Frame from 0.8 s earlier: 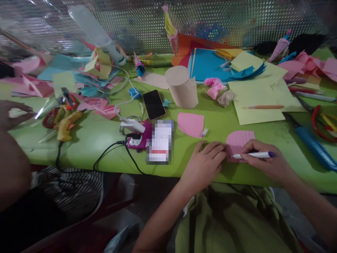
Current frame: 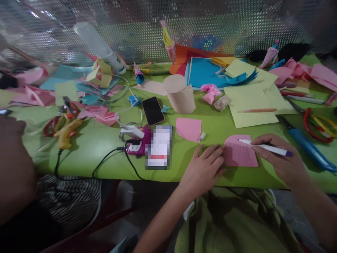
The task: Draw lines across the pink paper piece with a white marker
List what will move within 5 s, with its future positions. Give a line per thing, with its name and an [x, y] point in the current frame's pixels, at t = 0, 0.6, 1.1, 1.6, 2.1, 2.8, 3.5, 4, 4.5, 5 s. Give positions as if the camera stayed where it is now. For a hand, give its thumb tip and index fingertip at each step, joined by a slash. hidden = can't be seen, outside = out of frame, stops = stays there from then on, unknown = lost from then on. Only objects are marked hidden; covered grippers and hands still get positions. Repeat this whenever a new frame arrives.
white marker with purple end: [266, 148] [249, 146] [246, 146] [253, 147] [265, 147] [272, 147] [248, 151] [246, 151] [252, 151] [264, 151]
left hand: [224, 169]/[224, 161] [226, 172]/[226, 160] [226, 172]/[226, 160] [226, 171]/[227, 159] [224, 170]/[227, 156] [222, 169]/[228, 155] [226, 171]/[225, 162] [225, 171]/[225, 162] [225, 171]/[225, 160] [223, 169]/[227, 157]
right hand: [252, 147]/[252, 145] [243, 145]/[243, 143] [241, 146]/[240, 145] [247, 145]/[246, 145] [258, 144]/[258, 145] [265, 143]/[265, 145] [242, 150]/[241, 149] [240, 152]/[238, 149] [246, 150]/[245, 150] [257, 147]/[257, 149]

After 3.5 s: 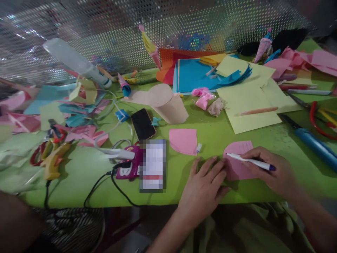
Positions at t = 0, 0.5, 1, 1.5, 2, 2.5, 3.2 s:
white marker with purple end: [252, 162] [249, 162] [256, 161] [270, 160] [281, 158] [266, 162] [248, 165]
left hand: [229, 187]/[227, 174] [228, 187]/[227, 174] [228, 186]/[227, 172] [225, 184]/[228, 169] [224, 182]/[229, 168] [229, 189]/[228, 171] [230, 189]/[227, 173]
right hand: [245, 162]/[243, 159] [243, 163]/[240, 160] [249, 161]/[248, 159] [262, 156]/[262, 158] [272, 153]/[273, 157] [257, 159]/[256, 159] [242, 167]/[239, 163]

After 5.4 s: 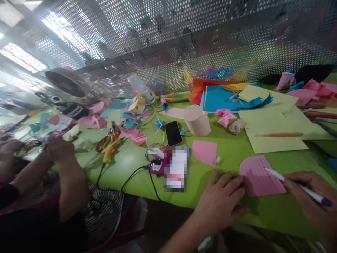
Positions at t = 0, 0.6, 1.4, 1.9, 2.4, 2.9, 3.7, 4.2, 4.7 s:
white marker with purple end: [298, 186] [269, 187] [272, 186] [278, 187] [288, 186] [299, 184] [282, 188] [269, 190] [276, 188]
left hand: [250, 212]/[246, 191] [251, 212]/[245, 191] [249, 211]/[246, 190] [250, 212]/[247, 192] [249, 210]/[247, 190] [245, 206]/[248, 188] [250, 215]/[248, 193] stops
right hand: [286, 180]/[287, 178] [262, 186]/[259, 183] [265, 184]/[263, 183] [270, 185]/[269, 184] unknown

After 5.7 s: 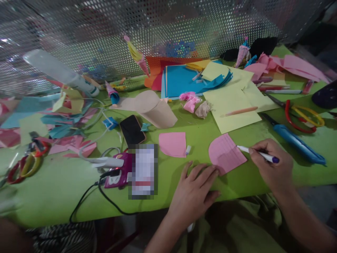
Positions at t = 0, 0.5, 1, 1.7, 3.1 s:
white marker with purple end: [259, 154] [241, 166] [236, 169] [250, 160] [242, 170]
left hand: [219, 191]/[219, 171] [222, 198]/[219, 177] [223, 199]/[219, 177] [220, 197]/[219, 176] [224, 202]/[218, 179]
right hand: [250, 150]/[253, 154] [235, 164]/[236, 166] [228, 169]/[229, 170] [242, 157]/[245, 160] [235, 167]/[237, 170]

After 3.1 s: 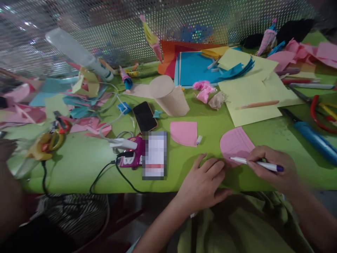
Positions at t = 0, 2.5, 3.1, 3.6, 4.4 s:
white marker with purple end: [256, 164] hidden [254, 169] [267, 161] [268, 160]
left hand: [233, 192]/[228, 171] [229, 186]/[229, 168] [231, 190]/[229, 168] [233, 191]/[227, 170] [199, 57]/[198, 42]

